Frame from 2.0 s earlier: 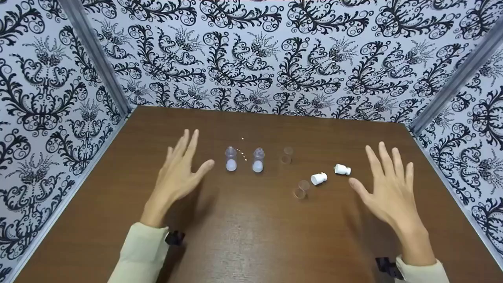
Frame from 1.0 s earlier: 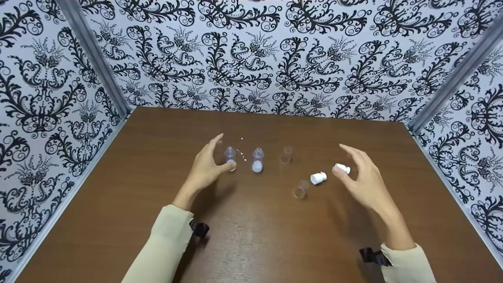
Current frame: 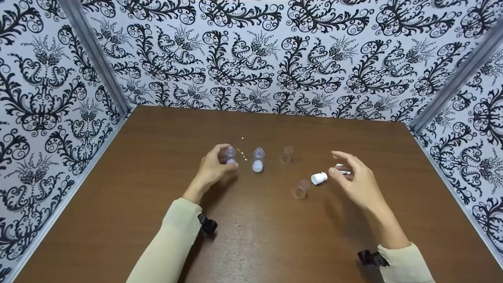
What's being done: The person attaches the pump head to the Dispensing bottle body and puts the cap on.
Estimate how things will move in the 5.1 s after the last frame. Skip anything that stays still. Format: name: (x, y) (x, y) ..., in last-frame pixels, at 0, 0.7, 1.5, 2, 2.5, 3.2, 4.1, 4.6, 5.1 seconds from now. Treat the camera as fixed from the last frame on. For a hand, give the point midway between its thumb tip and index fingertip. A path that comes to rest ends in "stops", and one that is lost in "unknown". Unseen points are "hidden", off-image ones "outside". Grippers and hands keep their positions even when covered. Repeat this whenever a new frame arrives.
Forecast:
small translucent purple bottle: (231, 158) (231, 158) (238, 162) (249, 167) (260, 172) (264, 172) stops
white pump head: (319, 178) (319, 178) (319, 178) (319, 178) (319, 178) (318, 178) (323, 177) (323, 163) (314, 162)
left hand: (235, 158) (236, 163) (243, 167) (254, 172) (264, 177) (268, 180) (269, 177) stops
right hand: (333, 163) (332, 163) (332, 164) (328, 167) (324, 174) (319, 181) (322, 180) (322, 167) (313, 165)

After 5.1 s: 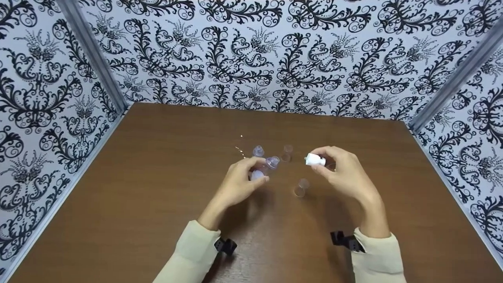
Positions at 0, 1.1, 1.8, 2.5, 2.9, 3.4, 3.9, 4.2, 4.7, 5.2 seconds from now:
small translucent purple bottle: (266, 169) (272, 171) (275, 174) (276, 176) stops
white pump head: (315, 160) (302, 160) (295, 163) (293, 167) stops
left hand: (269, 172) (275, 174) (278, 178) (281, 181) stops
right hand: (313, 164) (301, 164) (295, 166) (291, 171) (291, 172) (293, 171) (293, 166) (294, 168) (293, 174) (291, 173)

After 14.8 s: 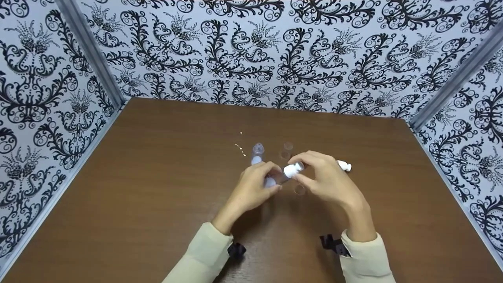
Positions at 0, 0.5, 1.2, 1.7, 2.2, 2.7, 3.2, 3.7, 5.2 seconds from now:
white pump head: (293, 170) (293, 170) (294, 170) (295, 170) (295, 171) (296, 171) (296, 170) (294, 168) (284, 165)
left hand: (283, 183) (283, 183) (284, 183) (283, 183) (284, 184) (284, 184) (285, 183) (282, 182) (273, 179)
right hand: (292, 174) (292, 174) (291, 174) (292, 176) (292, 177) (292, 176) (292, 175) (302, 170) (305, 178)

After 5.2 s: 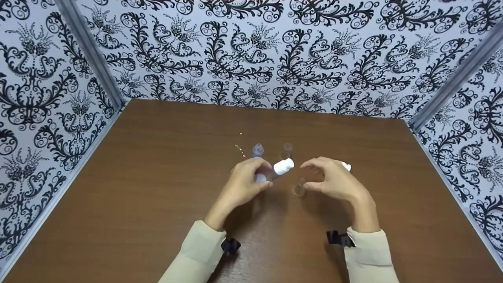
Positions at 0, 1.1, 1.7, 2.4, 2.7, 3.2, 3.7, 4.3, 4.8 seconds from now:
clear plastic cap: (300, 187) (302, 186) (303, 184) (311, 162) (313, 156) (312, 154) (306, 156) (301, 159) (299, 160)
right hand: (304, 179) (299, 187) (302, 183) (311, 160) (313, 157) (315, 153) (310, 155) (302, 158) (300, 159)

